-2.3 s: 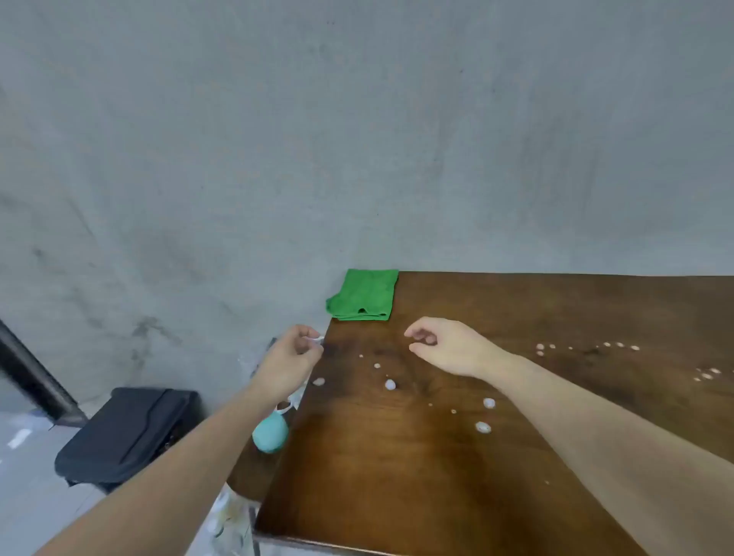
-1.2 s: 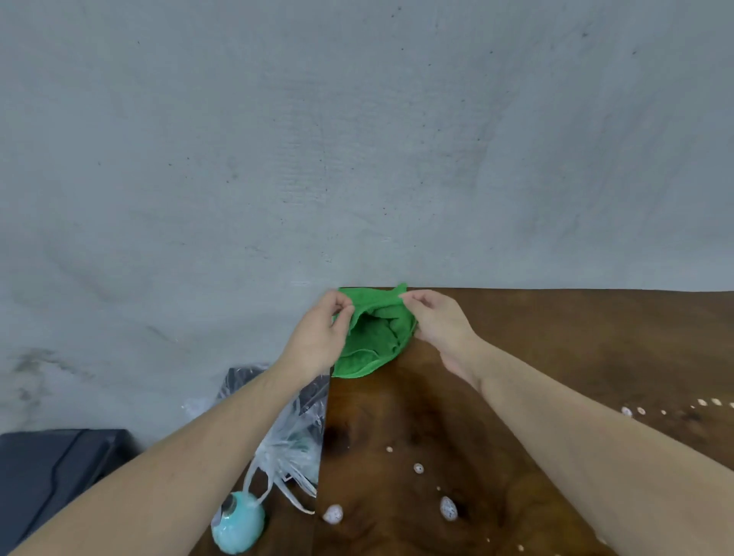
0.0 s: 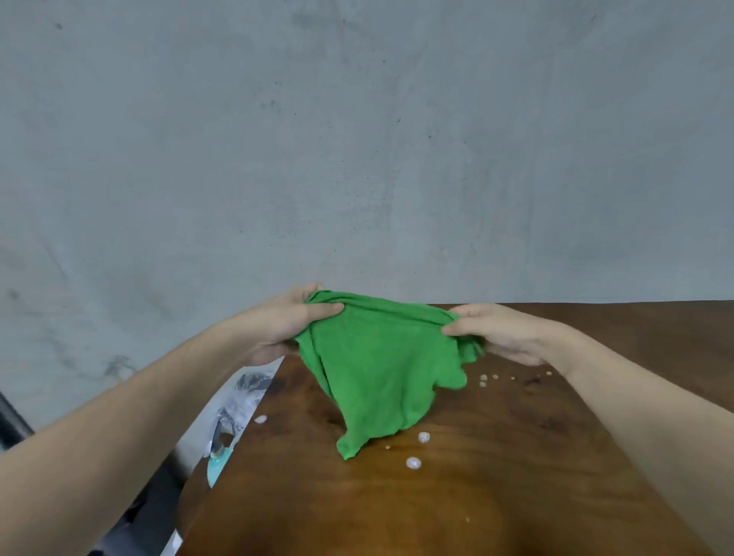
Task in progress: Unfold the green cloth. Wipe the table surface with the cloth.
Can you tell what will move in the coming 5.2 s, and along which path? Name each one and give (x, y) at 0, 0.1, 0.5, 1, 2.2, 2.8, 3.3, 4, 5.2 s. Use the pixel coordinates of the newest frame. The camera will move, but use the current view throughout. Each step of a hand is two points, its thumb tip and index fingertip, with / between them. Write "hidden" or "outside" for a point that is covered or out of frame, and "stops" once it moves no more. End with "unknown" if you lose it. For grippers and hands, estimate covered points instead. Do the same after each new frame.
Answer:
green cloth: (384, 361) (378, 365) (370, 424) (356, 427) (334, 340) (344, 335) (319, 359) (306, 427) (273, 524)
left hand: (345, 307)/(343, 311) (344, 312)/(354, 313) (315, 345)/(319, 329) (306, 359)/(308, 345) (293, 326)/(306, 335) (287, 326)/(306, 335) (264, 347)/(285, 363) (218, 438)/(243, 445) (200, 468)/(220, 486)
right hand: (441, 332)/(427, 336) (442, 316)/(422, 318) (405, 334)/(410, 332) (321, 397)/(313, 382) (304, 327)/(302, 316) (313, 324)/(313, 311) (293, 383)/(287, 363) (251, 457)/(239, 430) (234, 512)/(263, 460)

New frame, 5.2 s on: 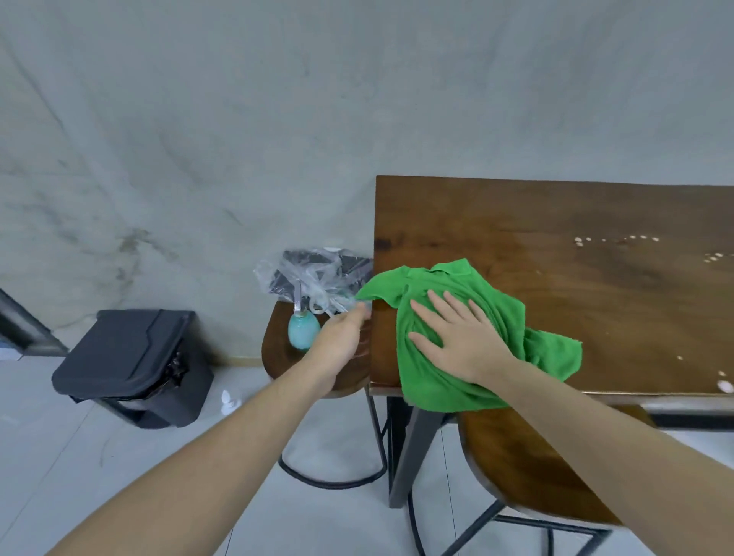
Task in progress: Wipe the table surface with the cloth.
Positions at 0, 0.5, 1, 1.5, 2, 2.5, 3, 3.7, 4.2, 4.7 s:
green cloth: (464, 337) (447, 355) (535, 360) (526, 317) (518, 266) (505, 237) (477, 217) (551, 235) (603, 296) (636, 360)
left hand: (369, 300)/(379, 319) (384, 318)/(377, 303) (421, 311)/(421, 287) (442, 266)/(427, 246) (441, 236)/(434, 221) (446, 216)/(436, 205) (446, 217)/(436, 204) (462, 224)/(452, 219) (517, 288)/(506, 268) (554, 314)/(539, 294)
right hand: (411, 334)/(412, 299) (413, 380)/(390, 354) (488, 362)/(468, 328) (481, 274)/(468, 253) (466, 240)/(448, 226) (469, 198)/(468, 187) (442, 195)/(426, 187) (517, 229)/(504, 225) (573, 286)/(559, 264) (607, 376)/(573, 344)

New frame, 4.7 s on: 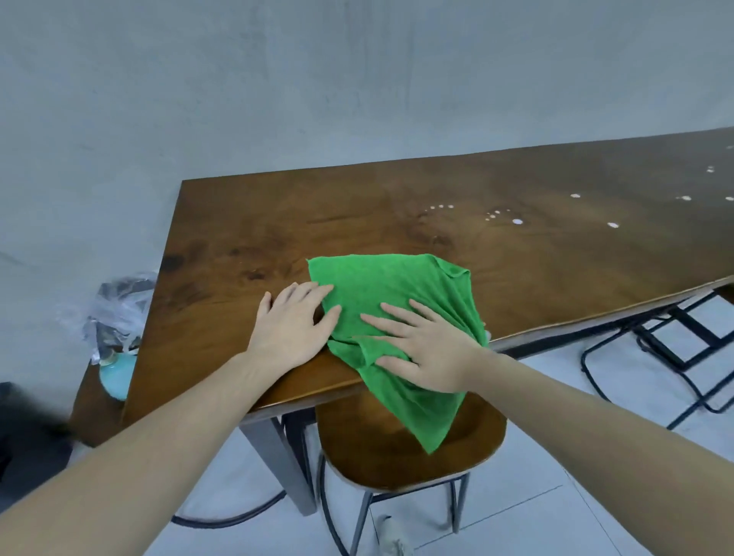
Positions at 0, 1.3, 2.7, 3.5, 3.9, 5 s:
green cloth: (407, 332) (457, 251) (416, 203) (402, 189) (463, 177) (536, 235)
left hand: (337, 304)/(332, 285) (392, 234)/(381, 222) (396, 202)/(376, 195) (400, 197)/(385, 189) (404, 198)/(394, 193) (497, 256)/(480, 243)
right hand: (378, 358)/(362, 330) (413, 235)/(396, 224) (378, 189)/(364, 183) (372, 176)/(356, 169) (438, 173)/(428, 165) (506, 226)/(491, 216)

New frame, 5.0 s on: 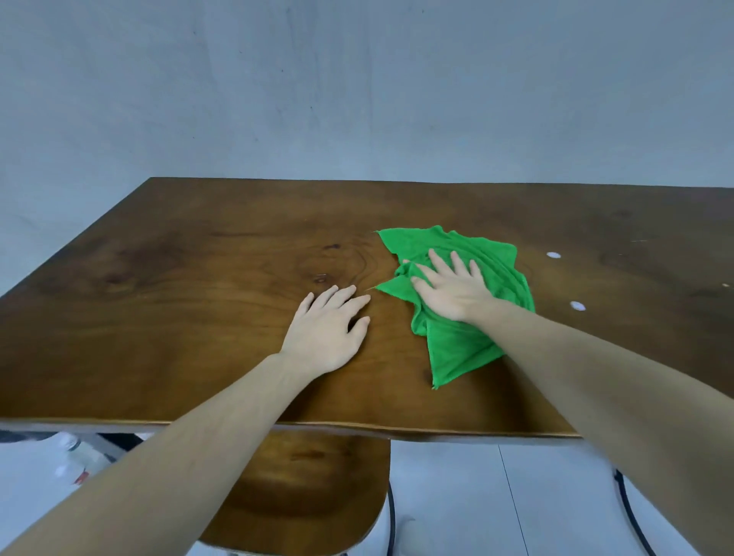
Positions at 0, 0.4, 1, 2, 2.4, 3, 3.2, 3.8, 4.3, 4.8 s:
green cloth: (461, 296) (460, 356) (472, 383) (541, 304) (536, 263) (506, 231) (485, 221) (523, 214) (566, 273) (589, 286)
left hand: (367, 313)/(367, 292) (379, 336)/(379, 312) (383, 350)/(383, 329) (463, 266)/(451, 246) (469, 240)/(458, 230) (473, 228)/(459, 219) (474, 228)/(459, 219) (475, 228)/(459, 220) (502, 243)/(492, 233) (543, 301)/(530, 279)
right hand: (412, 277)/(416, 261) (430, 361)/(414, 341) (394, 401)/(392, 357) (488, 265)/(471, 247) (487, 237)/(470, 222) (464, 199)/(454, 189) (441, 202)/(427, 191) (504, 197)/(495, 188) (532, 277)/(511, 257) (555, 276)/(535, 256)

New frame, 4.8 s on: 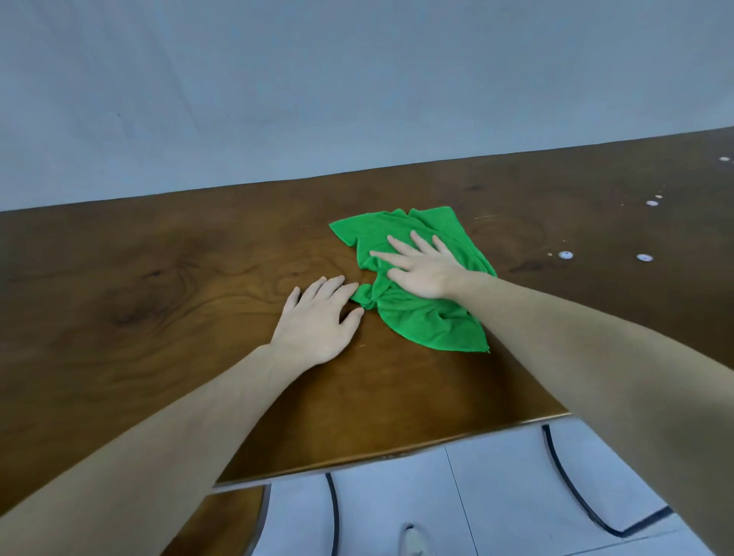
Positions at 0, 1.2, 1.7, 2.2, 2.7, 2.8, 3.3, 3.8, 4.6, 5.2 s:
green cloth: (422, 275) (507, 383) (505, 316) (451, 237) (446, 202) (447, 203) (444, 197) (497, 215) (603, 320) (683, 364)
left hand: (359, 304)/(356, 279) (414, 342)/(408, 317) (423, 257)/(412, 248) (411, 200)/(392, 189) (419, 205)/(403, 193) (421, 206)/(403, 194) (422, 207)/(403, 195) (420, 216)/(410, 207) (512, 345)/(496, 309) (511, 346)/(496, 314)
right hand: (386, 270)/(371, 251) (449, 405)/(423, 355) (443, 301)/(422, 273) (407, 214)/(393, 200) (409, 178)/(401, 170) (412, 176)/(405, 167) (415, 178)/(403, 170) (463, 216)/(448, 204) (555, 316)/(539, 280) (641, 387)/(598, 339)

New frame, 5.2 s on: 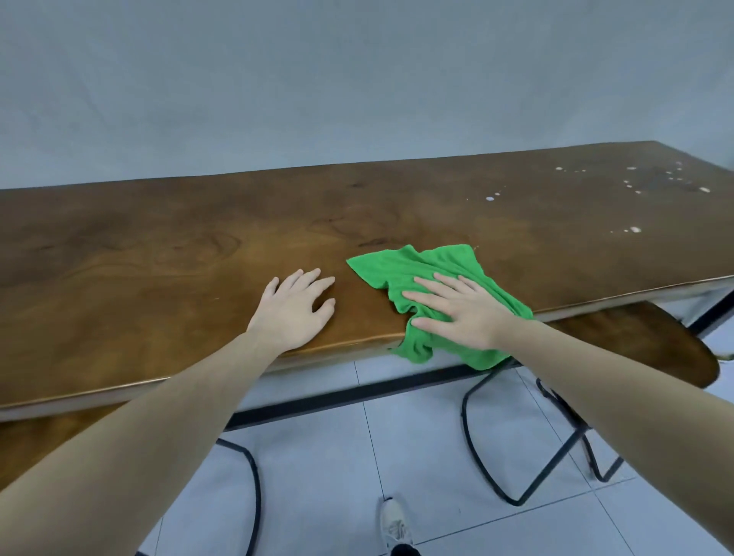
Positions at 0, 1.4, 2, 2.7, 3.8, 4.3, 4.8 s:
green cloth: (450, 304) (398, 198) (429, 187) (434, 188) (528, 272) (571, 278) (540, 247)
left hand: (332, 296)/(332, 276) (375, 190)/(362, 183) (377, 190)/(365, 184) (376, 192)/(366, 186) (443, 276)/(430, 256) (446, 278)/(435, 260) (452, 219)/(437, 210)
right hand: (415, 320)/(403, 291) (367, 182)/(353, 176) (407, 172)/(402, 166) (409, 174)/(403, 167) (494, 270)/(481, 246) (544, 292)/(517, 267) (496, 219)/(480, 206)

